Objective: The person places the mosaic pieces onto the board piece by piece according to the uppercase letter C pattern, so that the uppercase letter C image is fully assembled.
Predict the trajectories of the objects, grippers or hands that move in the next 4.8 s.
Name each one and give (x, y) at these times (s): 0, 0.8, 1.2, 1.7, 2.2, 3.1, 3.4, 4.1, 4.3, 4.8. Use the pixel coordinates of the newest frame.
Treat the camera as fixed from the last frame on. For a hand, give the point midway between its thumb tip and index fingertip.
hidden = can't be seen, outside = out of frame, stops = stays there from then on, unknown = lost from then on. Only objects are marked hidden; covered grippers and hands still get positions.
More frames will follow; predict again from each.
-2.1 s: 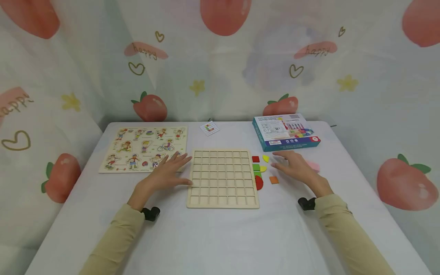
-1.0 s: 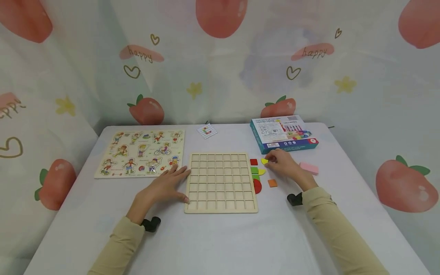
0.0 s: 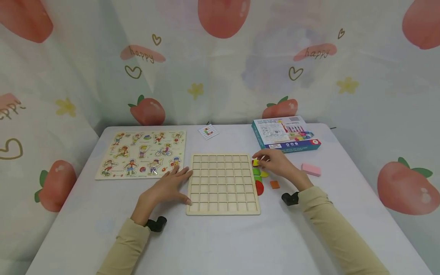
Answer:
yellow quarter-circle piece: (256, 163) (237, 164) (232, 163) stops
right hand: (263, 161) (244, 163) (239, 162) (234, 162) (235, 163) (258, 165) (266, 167) stops

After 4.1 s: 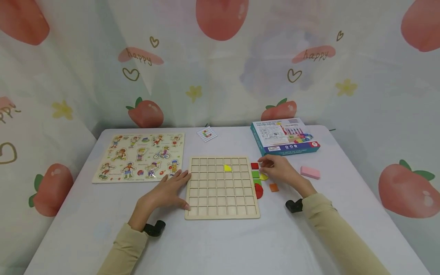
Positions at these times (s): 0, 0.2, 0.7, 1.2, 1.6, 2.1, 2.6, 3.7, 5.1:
red square piece: (254, 166) (254, 166) (254, 166) (251, 164) (244, 162) (234, 163) (226, 164) (220, 167) (219, 167)
right hand: (266, 166) (264, 165) (264, 167) (261, 162) (252, 160) (242, 160) (235, 163) (228, 167) (258, 170)

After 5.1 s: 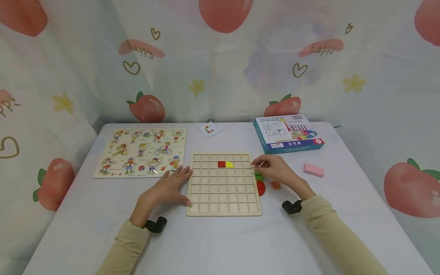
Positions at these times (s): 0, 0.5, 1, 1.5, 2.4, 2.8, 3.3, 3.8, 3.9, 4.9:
yellow quarter-circle piece: (266, 175) (266, 175) (265, 174) (266, 173) (258, 169) (248, 167) (234, 165) (226, 162) (224, 162) (213, 164)
right hand: (261, 167) (272, 170) (273, 173) (272, 173) (265, 169) (255, 165) (241, 164) (234, 161) (232, 161) (222, 161)

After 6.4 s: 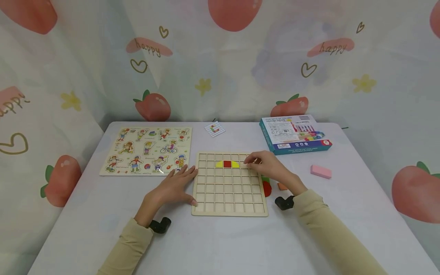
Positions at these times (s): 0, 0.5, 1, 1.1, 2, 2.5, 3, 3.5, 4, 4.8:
green square piece: (264, 174) (264, 174) (264, 172) (264, 172) (263, 170) (251, 169) (239, 167) (227, 168) (220, 170) (219, 171)
right hand: (254, 164) (268, 167) (270, 170) (270, 171) (270, 166) (259, 166) (248, 167) (236, 167) (229, 168) (229, 170)

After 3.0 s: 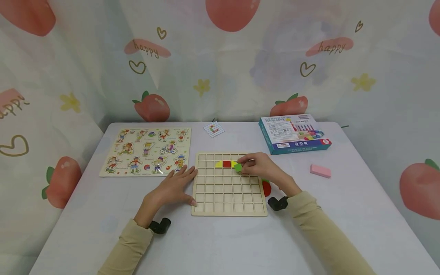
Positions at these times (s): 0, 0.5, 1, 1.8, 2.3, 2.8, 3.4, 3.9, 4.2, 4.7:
green square piece: (238, 167) (227, 168) (219, 170) stops
right hand: (247, 167) (235, 167) (229, 169) (228, 170) (236, 169) (249, 171) (264, 173) (271, 176) stops

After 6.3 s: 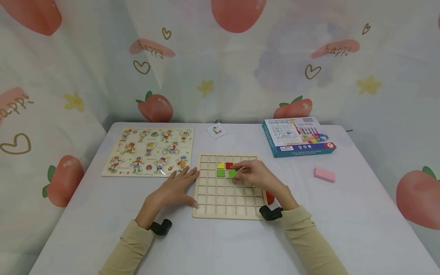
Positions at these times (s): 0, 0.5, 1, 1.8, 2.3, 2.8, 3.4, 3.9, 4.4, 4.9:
green square piece: (232, 174) (222, 176) (220, 181) stops
right hand: (241, 172) (232, 177) (228, 180) (230, 179) (243, 177) (268, 181) (278, 188) stops

